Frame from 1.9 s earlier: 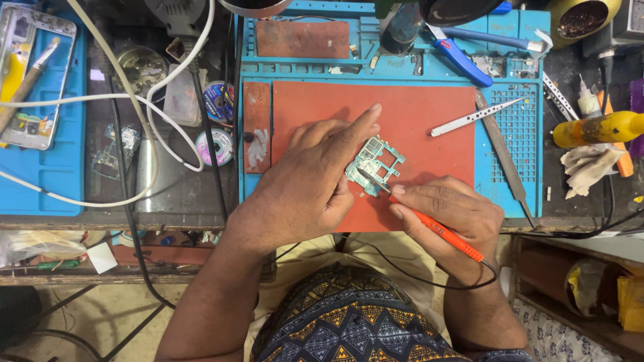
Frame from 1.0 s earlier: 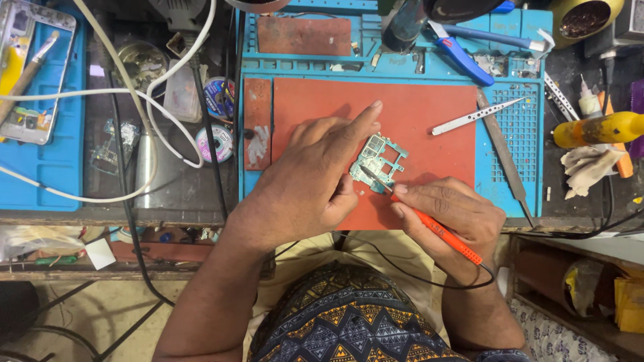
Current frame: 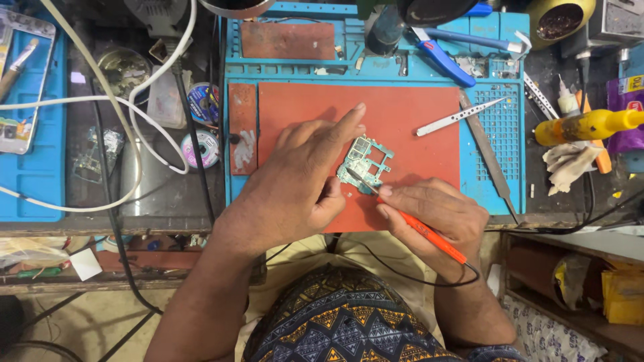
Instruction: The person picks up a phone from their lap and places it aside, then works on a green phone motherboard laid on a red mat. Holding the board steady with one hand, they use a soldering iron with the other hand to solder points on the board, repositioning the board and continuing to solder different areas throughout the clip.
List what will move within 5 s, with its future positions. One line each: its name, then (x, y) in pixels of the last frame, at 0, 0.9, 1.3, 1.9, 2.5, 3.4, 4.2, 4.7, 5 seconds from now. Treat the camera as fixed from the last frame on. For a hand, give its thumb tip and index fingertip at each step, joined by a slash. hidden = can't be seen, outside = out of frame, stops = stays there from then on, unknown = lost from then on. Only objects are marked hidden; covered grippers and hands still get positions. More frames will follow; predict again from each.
orange-handled soldering iron: (418, 225) (427, 234) (427, 232) (427, 229) (434, 235) (441, 228) (436, 222) (440, 214) (435, 219)
left hand: (332, 185)/(353, 104) (343, 189)/(355, 102) (344, 188)/(355, 103) (345, 190)/(356, 106) (352, 192)/(354, 105) (361, 212)/(365, 123) (362, 205)/(367, 114) stops
right hand: (384, 206)/(387, 190) (395, 209)/(398, 197) (395, 211)/(396, 195) (392, 213)/(394, 197) (405, 211)/(410, 198) (416, 207)/(424, 190) (408, 198)/(413, 184) (404, 197)/(408, 180) (399, 202)/(403, 182)

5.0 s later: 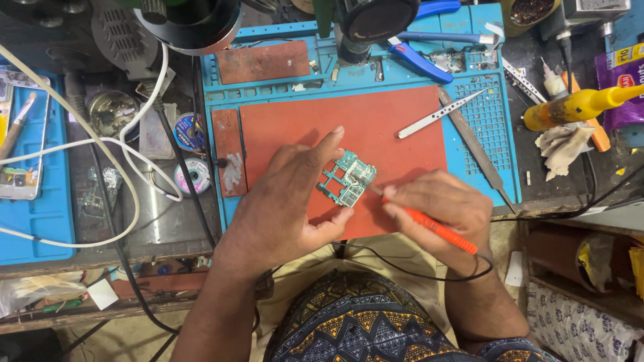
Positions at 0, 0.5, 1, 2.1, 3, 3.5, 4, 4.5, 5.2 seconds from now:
orange-handled soldering iron: (426, 221) (425, 222) (441, 208) (411, 221) (407, 225) (413, 217) (409, 218) (403, 220) (408, 214)
left hand: (347, 217)/(338, 128) (347, 216)/(336, 126) (350, 214)/(335, 123) (355, 218)/(328, 119) stops
right hand: (389, 207)/(390, 188) (390, 203)/(390, 189) (403, 191)/(405, 177) (378, 204)/(378, 187) (377, 204)/(377, 187) (378, 200)/(379, 183) stops

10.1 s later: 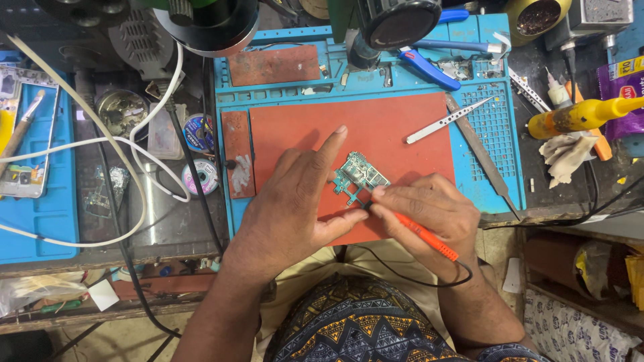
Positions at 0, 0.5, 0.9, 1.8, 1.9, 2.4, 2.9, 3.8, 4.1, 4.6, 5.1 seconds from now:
orange-handled soldering iron: (410, 223) (413, 222) (418, 217) (410, 229) (415, 225) (418, 228) (416, 231) (421, 232) (423, 229) (463, 221) (473, 218)
left hand: (362, 221)/(340, 127) (362, 221)/(338, 126) (363, 221)/(339, 128) (362, 222)/(341, 128) (363, 222)/(341, 126) (363, 223)/(340, 129) (362, 223)/(339, 129) (362, 221)/(338, 128) (362, 222)/(339, 129) (355, 216)/(352, 131) (362, 208)/(327, 118)
right hand: (379, 207)/(381, 187) (381, 203)/(383, 184) (385, 201)/(387, 182) (378, 211)/(381, 192) (383, 207)/(385, 188) (385, 212)/(385, 194) (385, 212)/(387, 196) (390, 212)/(391, 195) (389, 213)/(390, 199) (440, 196)/(435, 185) (454, 192)/(443, 185)

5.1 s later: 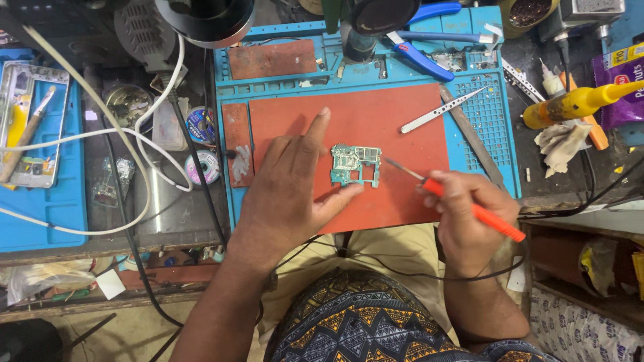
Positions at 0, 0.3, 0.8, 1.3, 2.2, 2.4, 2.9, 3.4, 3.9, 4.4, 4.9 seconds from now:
green phone motherboard: (355, 164) (355, 166) (342, 170) (341, 163) (344, 163) (346, 164) stops
orange-handled soldering iron: (467, 205) (438, 219) (429, 213) (417, 218) (415, 223) (415, 225) (411, 227) (413, 221) (407, 225) (409, 222) (432, 223)
left hand: (358, 195)/(323, 107) (346, 197)/(336, 113) (341, 200)/(334, 117) (356, 200)/(323, 108) (350, 198)/(325, 107) (349, 201)/(327, 111) (350, 203)/(331, 113) stops
right hand: (448, 180)/(438, 174) (412, 198)/(416, 182) (397, 195)/(403, 180) (388, 198)/(391, 183) (384, 206)/(387, 192) (385, 209)/(387, 194) (386, 207)/(386, 191) (382, 208)/(384, 193) (378, 206)/(382, 190) (380, 205)/(383, 190) (397, 202)/(403, 184)

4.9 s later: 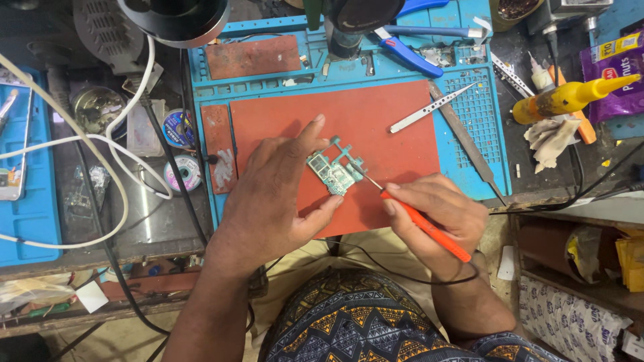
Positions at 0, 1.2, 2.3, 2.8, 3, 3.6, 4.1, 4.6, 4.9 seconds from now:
green phone motherboard: (335, 167) (342, 177) stops
left hand: (337, 202)/(318, 114) (327, 207)/(328, 124) (327, 204)/(328, 124) (329, 206)/(326, 124) (328, 205)/(326, 123) (328, 205)/(325, 124) (328, 204)/(326, 124) (323, 207)/(327, 126) (323, 208)/(327, 126)
right hand: (386, 201)/(392, 184) (379, 212)/(378, 194) (384, 210)/(382, 189) stops

